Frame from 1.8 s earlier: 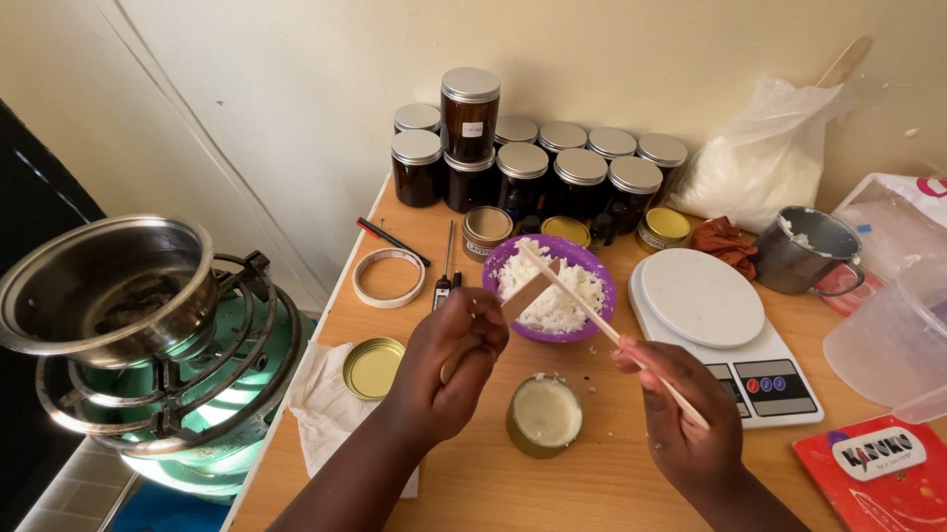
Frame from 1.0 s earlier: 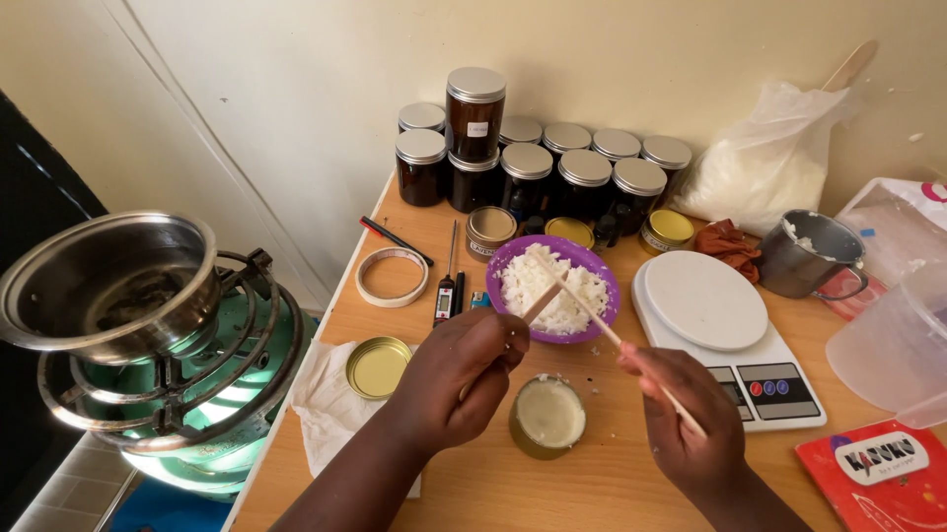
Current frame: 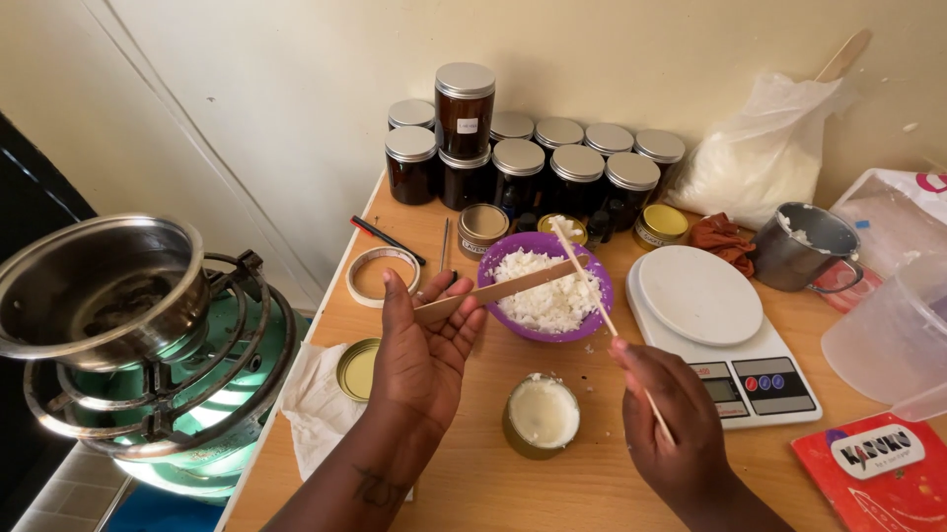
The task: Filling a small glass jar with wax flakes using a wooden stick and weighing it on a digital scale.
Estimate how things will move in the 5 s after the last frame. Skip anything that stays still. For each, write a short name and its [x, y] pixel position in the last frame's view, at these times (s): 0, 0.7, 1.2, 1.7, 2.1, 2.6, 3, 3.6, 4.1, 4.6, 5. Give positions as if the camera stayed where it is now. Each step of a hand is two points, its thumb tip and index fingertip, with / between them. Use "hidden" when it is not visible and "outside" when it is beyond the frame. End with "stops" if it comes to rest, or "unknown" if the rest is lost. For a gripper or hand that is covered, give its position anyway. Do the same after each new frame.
flat wooden stick: [493, 293] [492, 296] [488, 300] [478, 299] [472, 298] [467, 295] [460, 287] [467, 287] [465, 281] [468, 285] [474, 287]
flat wooden stick: [613, 330] [605, 340] [595, 350] [588, 358] [593, 368] [597, 376] [592, 374] [602, 364] [632, 346] [604, 351] [606, 341]
left hand: [384, 275]/[451, 275] [405, 259]/[443, 252] [431, 290]/[431, 268] [422, 290]/[424, 270] [420, 292]/[419, 270] [414, 291]/[412, 271] [404, 284]/[404, 267] [406, 287]/[408, 276] [403, 264]/[420, 261] [424, 264]/[442, 253] [432, 268]/[450, 255]
right hand: [634, 379]/[623, 344] [596, 379]/[593, 348] [589, 390]/[584, 358] [589, 397]/[581, 367] [593, 405]/[587, 372] [595, 405]/[591, 377] [596, 405]/[591, 376] [598, 400]/[593, 371] [634, 385]/[634, 360] [611, 397]/[601, 379] [611, 387]/[603, 369]

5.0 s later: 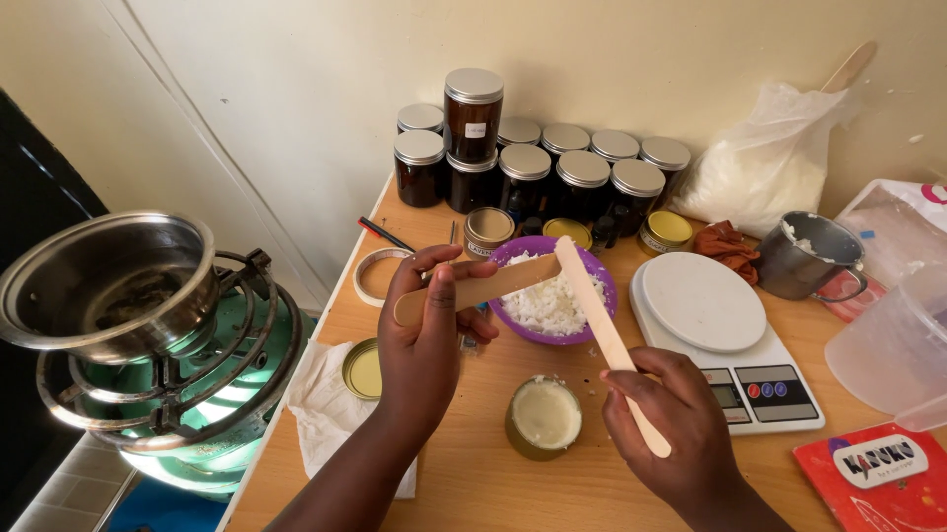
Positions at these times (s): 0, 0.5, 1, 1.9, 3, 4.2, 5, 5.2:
flat wooden stick: [481, 288] [501, 303] [495, 300] [495, 296] [532, 309] [657, 317] [656, 334] [643, 342]
flat wooden stick: [611, 343] [655, 323] [666, 331] [807, 260] [809, 238] stops
left hand: [440, 268]/[458, 257] [482, 289]/[501, 278] [483, 290]/[501, 277] [501, 309]/[504, 278] [517, 368]/[522, 267] [543, 465]/[555, 368] [546, 470]/[562, 380] [545, 469]/[558, 383]
right hand: [615, 390]/[606, 372] [675, 342]/[662, 328] [697, 342]/[679, 335] [781, 256]/[807, 245] [611, 339]/[602, 302] [710, 244]/[690, 241] [704, 284]/[671, 294] [687, 298]/[657, 311]

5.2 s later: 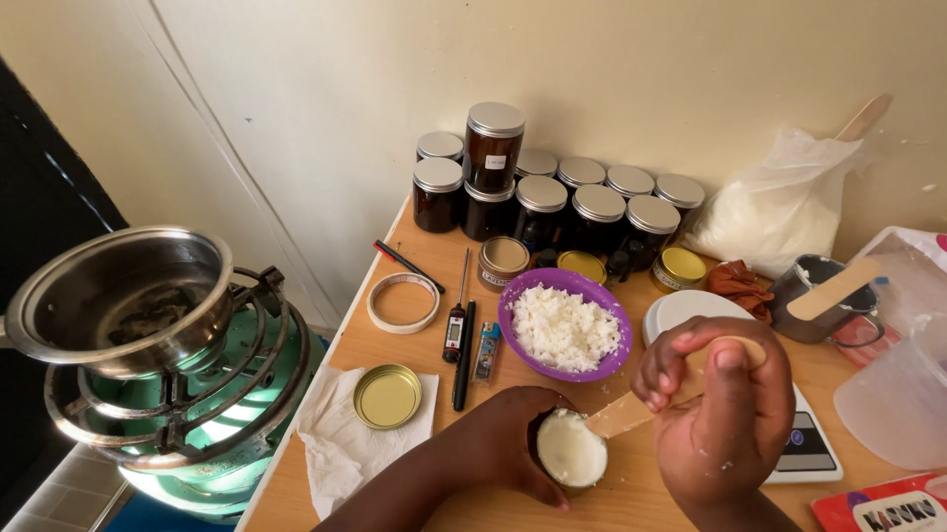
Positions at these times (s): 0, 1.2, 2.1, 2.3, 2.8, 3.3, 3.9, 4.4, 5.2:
flat wooden stick: [673, 390] [687, 374] [633, 428] [631, 425] [633, 404] [631, 386] [622, 384] [643, 376] [662, 383]
right hand: [720, 349]/[688, 358] [738, 307]/[723, 303] [662, 420]/[632, 417] [662, 409]/[629, 409] [669, 375]/[635, 383] [677, 332]/[645, 355] [679, 293]/[654, 322] [713, 283]/[691, 310] [717, 328]/[678, 353]

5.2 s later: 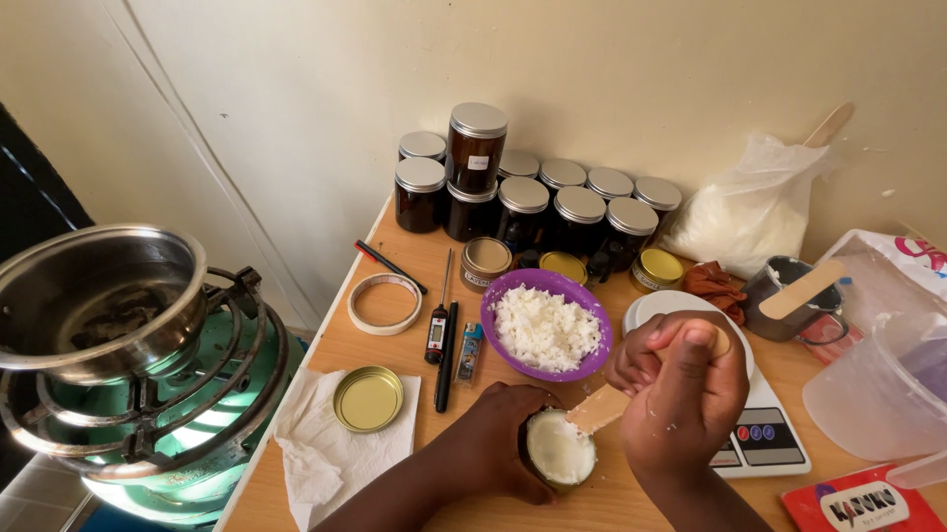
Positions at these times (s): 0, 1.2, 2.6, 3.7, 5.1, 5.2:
flat wooden stick: [644, 381] [601, 415] [613, 382] [616, 375] [607, 390] [614, 384]
right hand: [696, 327]/[658, 352] [608, 402]/[585, 405] [653, 320]/[624, 347] [679, 285]/[657, 313] [637, 346]/[605, 369] [648, 328]/[618, 355]

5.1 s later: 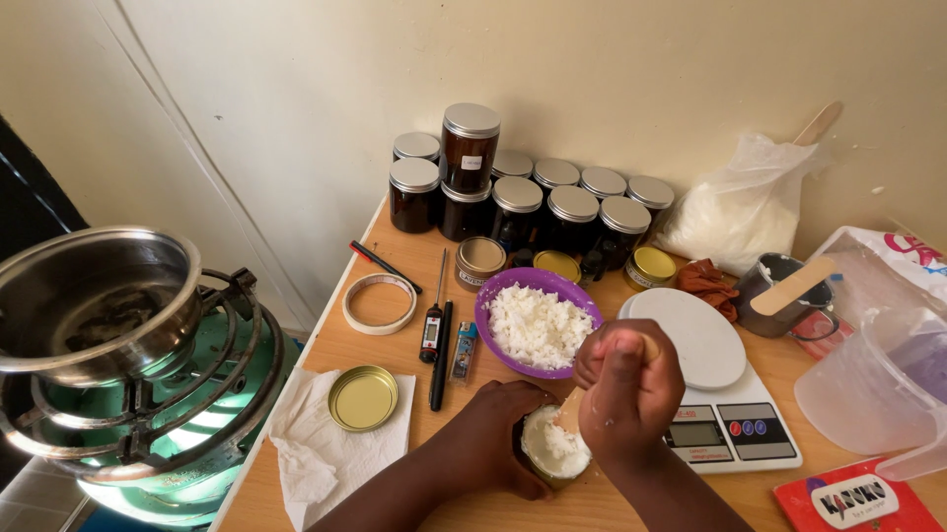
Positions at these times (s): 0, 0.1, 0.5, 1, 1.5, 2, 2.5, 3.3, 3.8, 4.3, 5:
flat wooden stick: [599, 384] [607, 379] [608, 374] [631, 366] [630, 381] [594, 403] [594, 387] [609, 371] [643, 364] [620, 389] [638, 376]
right hand: [628, 340]/[598, 363] [640, 323]/[610, 350] [662, 291]/[637, 322] [698, 289]/[662, 317] [670, 339]/[634, 362] [596, 382]/[576, 387] [612, 346]/[587, 365] [660, 289]/[634, 318] [703, 294]/[665, 322] [638, 359]/[605, 375] [680, 322]/[642, 348]

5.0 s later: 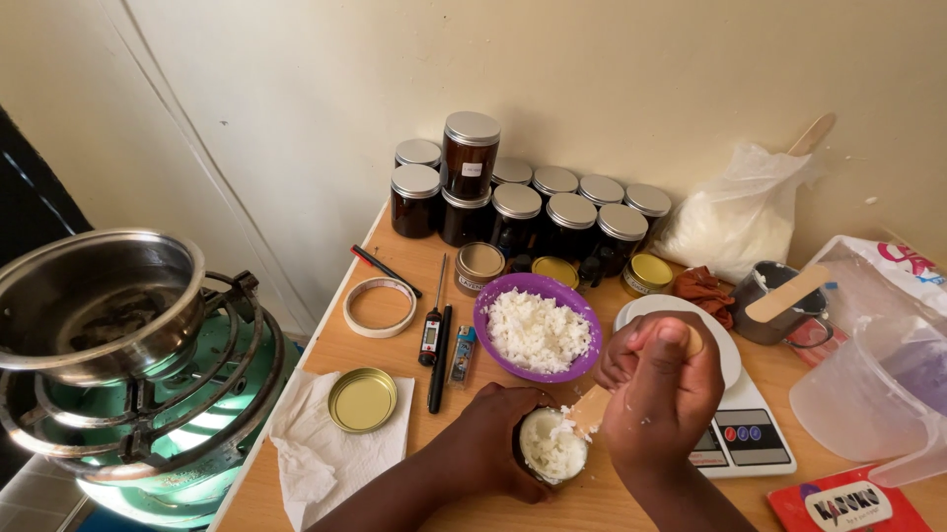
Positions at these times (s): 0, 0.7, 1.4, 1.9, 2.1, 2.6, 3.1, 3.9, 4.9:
flat wooden stick: [633, 380] [590, 397] [608, 375] [678, 295] [677, 271] [656, 283] [638, 286] [649, 289] [628, 301]
small round jar of wax: [550, 446] [547, 448] [550, 447] [552, 345] [552, 270] [549, 258] [548, 275] [560, 272] [556, 270]
left hand: [544, 504]/[557, 419] [544, 506]/[560, 416] [546, 505]/[557, 421] [573, 390]/[561, 320] [553, 296]/[561, 234] [550, 275]/[560, 223] [524, 278]/[573, 249] [533, 279]/[585, 253] [524, 272]/[575, 241]
right hand: [673, 327]/[637, 353] [600, 360]/[578, 378] [657, 298]/[633, 326] [733, 258]/[683, 265] [711, 264]/[674, 262] [698, 284]/[671, 284] [651, 283]/[640, 292] [641, 280]/[628, 287] [644, 304]/[631, 295]

